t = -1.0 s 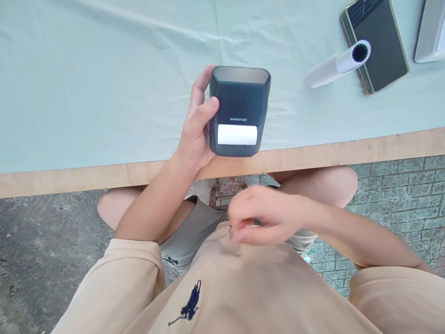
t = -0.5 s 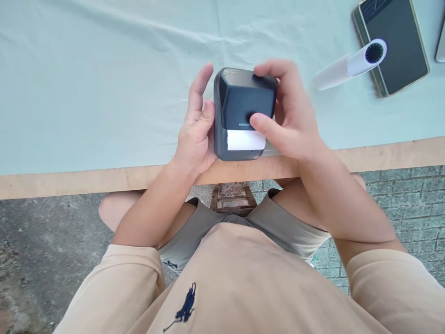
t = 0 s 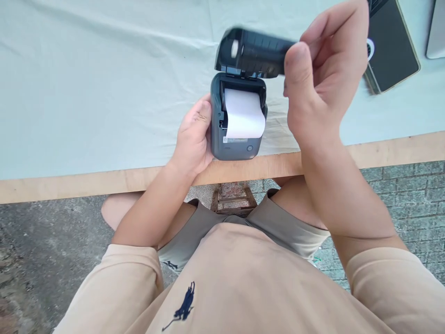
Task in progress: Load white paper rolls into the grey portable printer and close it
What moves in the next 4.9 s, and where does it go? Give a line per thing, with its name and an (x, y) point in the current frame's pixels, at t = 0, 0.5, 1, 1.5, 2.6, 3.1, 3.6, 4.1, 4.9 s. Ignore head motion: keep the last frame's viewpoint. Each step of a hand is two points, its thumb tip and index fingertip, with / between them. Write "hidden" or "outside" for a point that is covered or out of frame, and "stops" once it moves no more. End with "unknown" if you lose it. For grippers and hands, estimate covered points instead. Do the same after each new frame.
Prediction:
grey portable printer: (238, 113) (237, 113) (234, 112) (231, 107) (230, 106) (232, 108) stops
white paper roll with narrow core: (243, 109) (239, 111) (244, 103) (307, 59) (277, 81) stops
white paper roll with wide black core: (369, 50) (369, 50) (369, 50) (369, 50) (348, 62) hidden (246, 62) (231, 84) (230, 95)
right hand: (281, 60)/(296, 59) (251, 102)/(248, 100) (255, 118)/(241, 94) (278, 74)/(292, 62) (339, 75)/(364, 53) (313, 48)/outside (271, 78)/(246, 58) (261, 88)/(232, 74) (275, 98)/(245, 82)

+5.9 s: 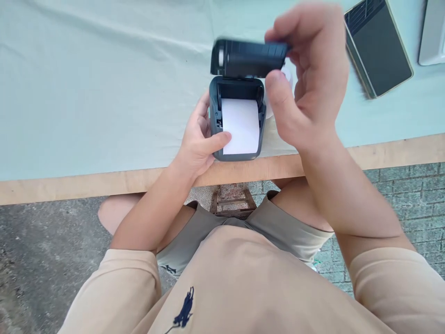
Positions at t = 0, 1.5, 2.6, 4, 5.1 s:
white paper roll with narrow core: (286, 76) (286, 76) (286, 76) (286, 76) (274, 81)
white paper roll with wide black core: (241, 121) (238, 142) (243, 112) (347, 38) (335, 68)
left hand: (238, 133)/(228, 92) (223, 114)/(230, 98) (207, 98)/(227, 102) (201, 94)/(224, 100) (202, 96)/(225, 99)
right hand: (275, 73)/(268, 44) (254, 118)/(256, 89) (327, 46)/(296, 90) (317, 61)/(337, 36) (277, 94)/(275, 70)

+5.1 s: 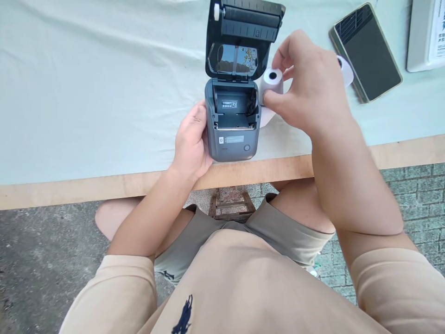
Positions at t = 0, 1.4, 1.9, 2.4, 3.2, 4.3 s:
white paper roll with narrow core: (271, 86) (237, 106) (237, 104) (233, 120) (238, 143) (240, 115)
left hand: (201, 101)/(223, 103) (201, 99)/(221, 102) (204, 99)/(223, 104) (228, 122)/(227, 102) (236, 135)/(229, 105) (200, 101)/(225, 105)
right hand: (274, 99)/(272, 76) (265, 118)/(249, 106) (257, 108)/(251, 106) (258, 144)/(250, 136) (259, 104)/(254, 92) (270, 91)/(273, 86)

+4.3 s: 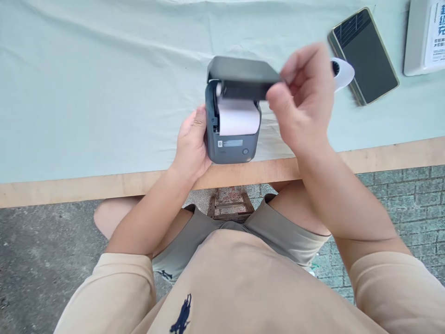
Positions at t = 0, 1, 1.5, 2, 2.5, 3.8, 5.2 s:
white paper roll with narrow core: (238, 116) (249, 98) (300, 61) (274, 89) stops
white paper roll with wide black core: (341, 72) (341, 72) (341, 72) (341, 72) (341, 46) (236, 126) (232, 142)
left hand: (200, 103)/(224, 106) (202, 104)/(223, 105) (196, 102)/(219, 103) (197, 102)/(221, 103) (198, 102)/(221, 103) (233, 140)/(227, 107) (194, 97)/(223, 104)
right hand: (267, 94)/(271, 89) (260, 115)/(247, 100) (273, 76)/(284, 62) (321, 77)/(341, 52) (323, 73)/(384, 2) (291, 72)/(295, 10) (251, 132)/(249, 93)

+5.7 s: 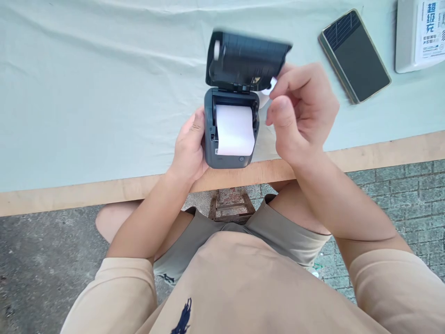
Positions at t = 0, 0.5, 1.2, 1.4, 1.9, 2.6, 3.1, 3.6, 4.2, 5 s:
white paper roll with narrow core: (268, 91) (268, 91) (268, 91) (268, 91) (268, 91) (266, 91) (267, 92) (280, 77) (285, 79) (297, 78)
white paper roll with wide black core: (234, 125) (237, 131) (333, 62) (358, 46) (317, 86) stops
right hand: (271, 100)/(265, 108) (242, 128)/(231, 114) (317, 71)/(336, 55) (332, 63)/(359, 43) (292, 89)/(311, 57) (264, 101)/(262, 84) (267, 93)/(265, 80) (284, 71)/(292, 60) (290, 80)/(310, 59) (331, 57)/(311, 48)

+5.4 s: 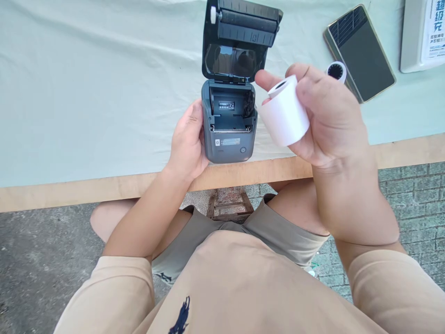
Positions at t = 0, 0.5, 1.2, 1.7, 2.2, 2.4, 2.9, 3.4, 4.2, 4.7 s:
white paper roll with narrow core: (284, 111) (242, 126) (234, 115) (232, 118) (229, 119) (225, 121) (234, 147) (230, 148) (237, 121) (237, 127)
left hand: (197, 98)/(220, 100) (197, 97)/(219, 102) (196, 99)/(216, 103) (198, 100)/(218, 103) (196, 99)/(217, 99) (216, 118)/(217, 102) (229, 136)/(222, 106) (213, 112)/(225, 101) (202, 101)/(224, 104) (205, 105)/(225, 110)
right hand: (292, 86)/(291, 77) (239, 135)/(239, 112) (238, 121)/(246, 107) (238, 118)/(242, 117) (234, 142)/(231, 143) (227, 156)/(224, 156) (269, 96)/(259, 70) (235, 125)/(238, 84) (246, 106)/(249, 119) (248, 123)/(235, 110)

